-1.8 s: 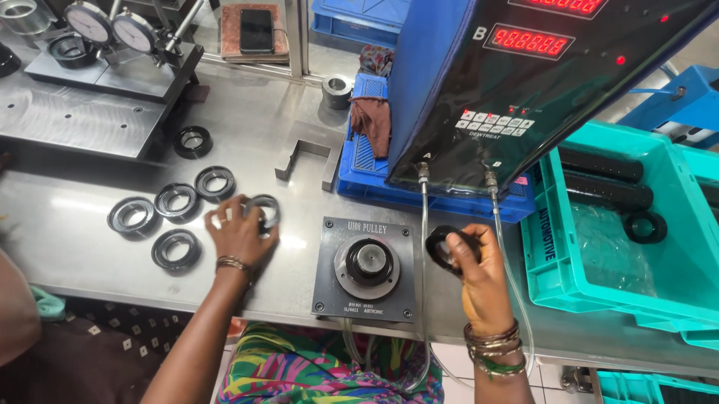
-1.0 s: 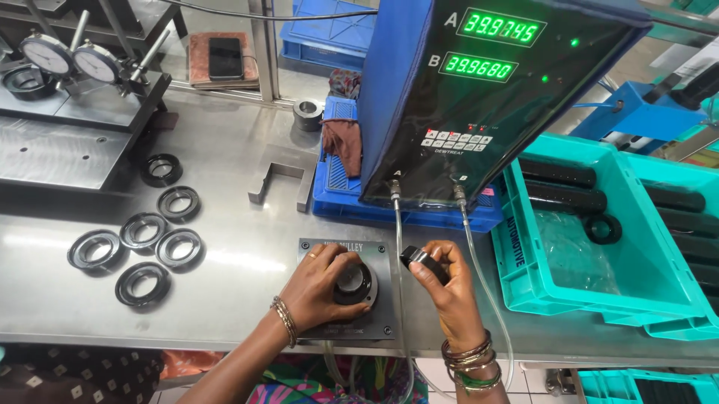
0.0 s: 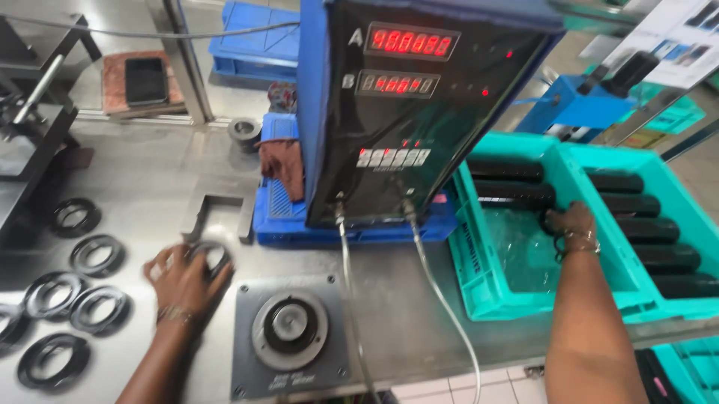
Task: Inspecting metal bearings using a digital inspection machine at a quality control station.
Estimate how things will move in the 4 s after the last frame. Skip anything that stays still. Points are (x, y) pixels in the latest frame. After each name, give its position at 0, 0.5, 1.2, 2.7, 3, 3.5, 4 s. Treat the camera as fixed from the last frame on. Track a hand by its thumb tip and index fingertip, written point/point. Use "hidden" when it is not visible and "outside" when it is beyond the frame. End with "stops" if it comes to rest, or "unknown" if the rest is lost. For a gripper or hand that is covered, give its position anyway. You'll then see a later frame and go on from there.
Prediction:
black metal bearing ring: (209, 260) (152, 292) (152, 292) hidden hidden hidden hidden
black metal bearing ring: (290, 323) (296, 324) (226, 248) (13, 342) stops
black metal bearing ring: (554, 221) (550, 215) (281, 337) (295, 324) (222, 259) (206, 242) (67, 325)
black metal bearing ring: hidden hidden hidden (513, 231) (405, 275) (290, 323) (303, 325)
black metal bearing ring: hidden hidden hidden (525, 231) (416, 273) (284, 325) (367, 289)
black metal bearing ring: hidden hidden hidden (537, 229) (440, 258) (316, 298) (401, 265)
left hand: (230, 271)/(206, 270) (322, 362)/(303, 293) (254, 253)/(223, 238) (322, 348)/(304, 293) (261, 252)/(229, 247) (244, 250)/(231, 235) (297, 337)/(266, 300)
right hand: (545, 211)/(574, 202) (550, 214)/(550, 214) (269, 349)/(278, 311) (523, 224)/(532, 213) (408, 287)/(421, 254) (281, 360)/(253, 355) (367, 289)/(372, 268)

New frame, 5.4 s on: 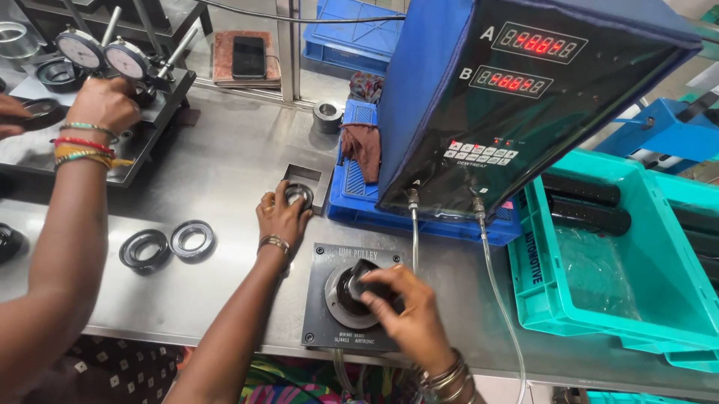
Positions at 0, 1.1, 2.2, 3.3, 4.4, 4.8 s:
black metal bearing ring: (297, 196) (150, 231) stops
black metal bearing ring: (354, 292) (372, 272) (242, 213) (184, 250) stops
black metal bearing ring: (368, 281) (428, 269) (342, 291) (302, 216) (258, 212) (258, 212)
black metal bearing ring: hidden hidden (554, 203) (382, 248) (371, 282) (372, 275)
black metal bearing ring: hidden hidden hidden (378, 254) (440, 271) (444, 268)
black metal bearing ring: hidden hidden hidden (382, 251) (453, 269) (456, 267)
left hand: (313, 215)/(303, 203) (383, 300)/(377, 249) (247, 235)/(230, 228) (321, 226)/(299, 211) (381, 323)/(372, 259) (373, 326)/(375, 257)
right hand: (364, 298)/(364, 281) (415, 270)/(428, 261) (550, 220)/(557, 197) (361, 297)/(364, 268) (439, 276)/(447, 259) (446, 270)/(451, 255)

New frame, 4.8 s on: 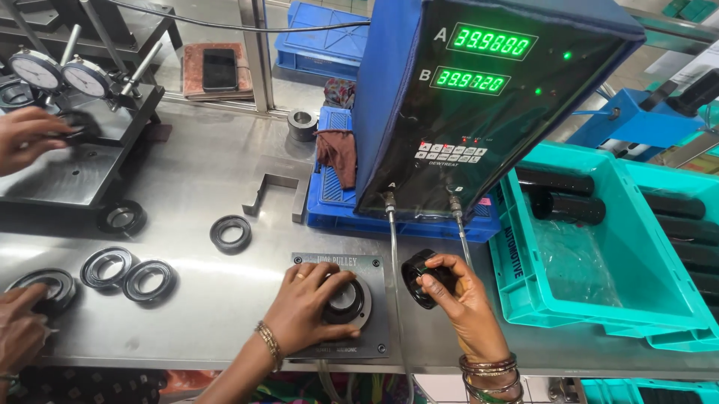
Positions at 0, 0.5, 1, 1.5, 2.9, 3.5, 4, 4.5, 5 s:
black metal bearing ring: (342, 299) (270, 226) (277, 204) (197, 247) (165, 232) stops
black metal bearing ring: (422, 279) (341, 291) (333, 305) (340, 301) (265, 217) (178, 258) stops
black metal bearing ring: (436, 276) (347, 286) (355, 294) (406, 271) (325, 302) (325, 302) (337, 296) (269, 236) (272, 216)
black metal bearing ring: hidden hidden hidden hidden (535, 208) (546, 228) (581, 239) (354, 278) (331, 300)
black metal bearing ring: hidden hidden hidden hidden hidden (557, 232) (597, 238) (358, 273) (334, 295)
black metal bearing ring: hidden hidden hidden hidden hidden (568, 235) (616, 236) (364, 271) (339, 293)
left hand: (355, 345)/(353, 273) (293, 242)/(269, 219) (286, 223)/(280, 211) (255, 261)/(229, 242) (285, 234)/(266, 230) (314, 320)/(307, 278) (352, 331)/(344, 276) (288, 247)/(265, 240) (289, 232)/(278, 219)
right hand: (424, 281)/(428, 266) (330, 325)/(321, 305) (345, 313)/(347, 293) (403, 280)/(411, 260) (548, 219)/(549, 188) (545, 238)/(563, 221) (602, 243)/(616, 219) (335, 328)/(328, 302) (330, 328)/(305, 321)

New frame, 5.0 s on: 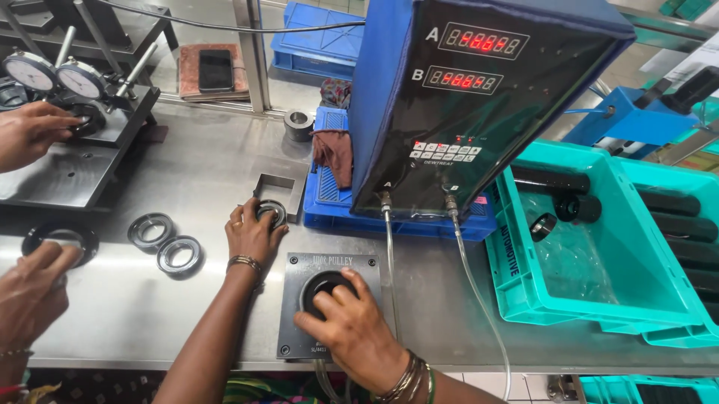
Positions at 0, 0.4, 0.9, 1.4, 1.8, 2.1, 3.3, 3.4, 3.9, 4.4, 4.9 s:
black metal bearing ring: (268, 213) (219, 243) (184, 236) (184, 236) (184, 236) (184, 236) (184, 236) (184, 236) hidden hidden hidden
black metal bearing ring: (327, 295) (335, 298) (336, 303) (336, 271) (268, 226) (270, 195) (205, 245) (181, 232) (149, 240) hidden hidden
black metal bearing ring: (330, 291) (388, 283) (415, 284) (391, 282) (332, 283) (327, 287) (337, 290) (337, 290) (348, 294) (343, 294) (342, 298)
black metal bearing ring: (335, 288) (400, 278) (430, 278) (403, 284) (334, 282) (331, 287) (457, 270) (460, 272) (457, 271) (469, 274) (447, 277)
left hand: (286, 230)/(275, 216) (238, 257)/(219, 259) (347, 323)/(343, 275) (358, 294)/(335, 252) (288, 242)/(269, 231) (280, 216)/(272, 206) (225, 252)/(213, 238) (210, 238)/(193, 219) (365, 309)/(362, 273) (364, 332)/(361, 263) (356, 344)/(357, 271)
right hand: (326, 323)/(301, 316) (377, 290)/(386, 270) (416, 286)/(422, 267) (378, 294)/(387, 271) (327, 312)/(305, 292) (313, 319)/(301, 299) (489, 260)/(482, 268) (492, 261)/(482, 265) (487, 263)/(480, 269) (502, 268)/(499, 268) (481, 268)/(468, 259)

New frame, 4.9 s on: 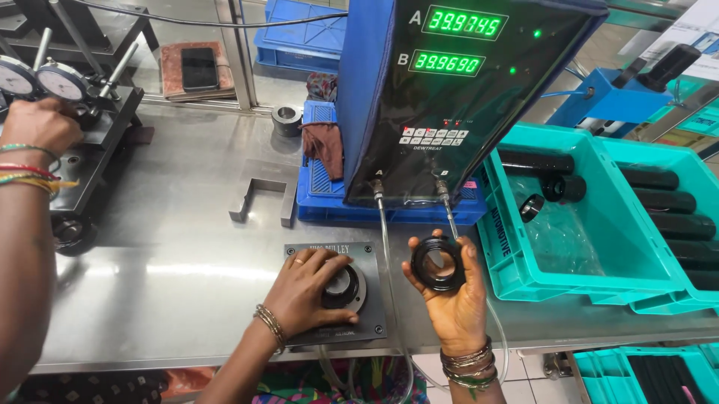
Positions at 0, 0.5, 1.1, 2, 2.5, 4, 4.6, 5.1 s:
black metal bearing ring: (338, 285) (275, 221) (259, 210) (148, 251) hidden hidden hidden hidden
black metal bearing ring: (439, 264) (332, 289) (324, 294) (330, 292) (269, 214) (264, 210) (32, 240) (32, 240)
black metal bearing ring: (530, 208) (530, 208) (527, 214) (554, 199) (325, 283) (311, 297) (338, 286) (263, 227)
black metal bearing ring: hidden hidden hidden hidden hidden (548, 198) (467, 247) (339, 260)
black metal bearing ring: hidden hidden hidden hidden hidden (555, 203) (482, 243) (345, 254)
black metal bearing ring: hidden hidden hidden hidden hidden (564, 205) (498, 238) (349, 250)
left hand: (354, 330)/(352, 260) (300, 233)/(271, 224) (270, 235)/(264, 222) (355, 319)/(339, 262) (295, 221)/(264, 209) (272, 234)/(257, 231) (359, 308)/(343, 264) (286, 229)/(257, 224)
right hand: (470, 250)/(458, 241) (317, 294)/(328, 270) (527, 197)/(553, 202) (581, 182)/(567, 201) (309, 296)/(314, 265) (553, 182)/(554, 184) (485, 248)/(495, 218) (321, 304)/(320, 279)

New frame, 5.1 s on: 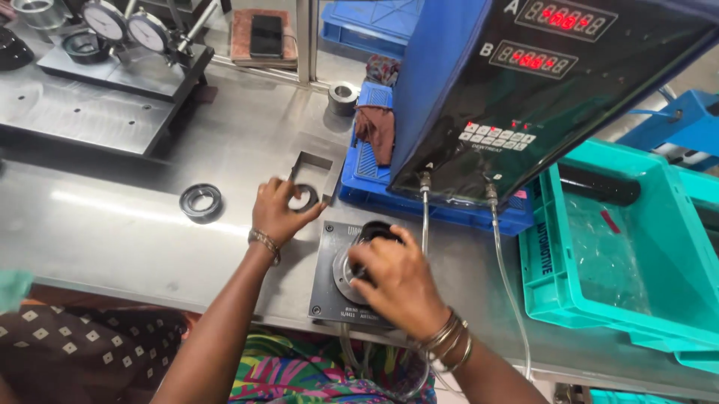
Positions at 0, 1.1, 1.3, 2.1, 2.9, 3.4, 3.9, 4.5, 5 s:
black metal bearing ring: (301, 199) (201, 206) (163, 209) stops
black metal bearing ring: (374, 244) (370, 261) (369, 265) (368, 266) (367, 226) (299, 194) (272, 214) (216, 215) (216, 215)
black metal bearing ring: (380, 238) (438, 247) (452, 248) (477, 261) (406, 259) (358, 265) (364, 264) (365, 266) (348, 209)
black metal bearing ring: (385, 235) (458, 241) (471, 241) (491, 256) (416, 260) (365, 256) (447, 252) (468, 263) (377, 266)
left hand: (323, 205)/(296, 195) (233, 218)/(216, 211) (382, 290)/(382, 252) (372, 276)/(360, 226) (389, 258)/(370, 216) (316, 211)/(306, 197) (291, 224)/(280, 214) (353, 299)/(358, 231) (373, 231)/(347, 195)
right hand: (350, 282)/(353, 258) (434, 251)/(445, 234) (455, 249)/(465, 235) (487, 258)/(493, 248) (396, 267)/(403, 247) (341, 293)/(337, 275) (448, 245)/(453, 235) (463, 260)/(480, 264) (367, 278)/(389, 272)

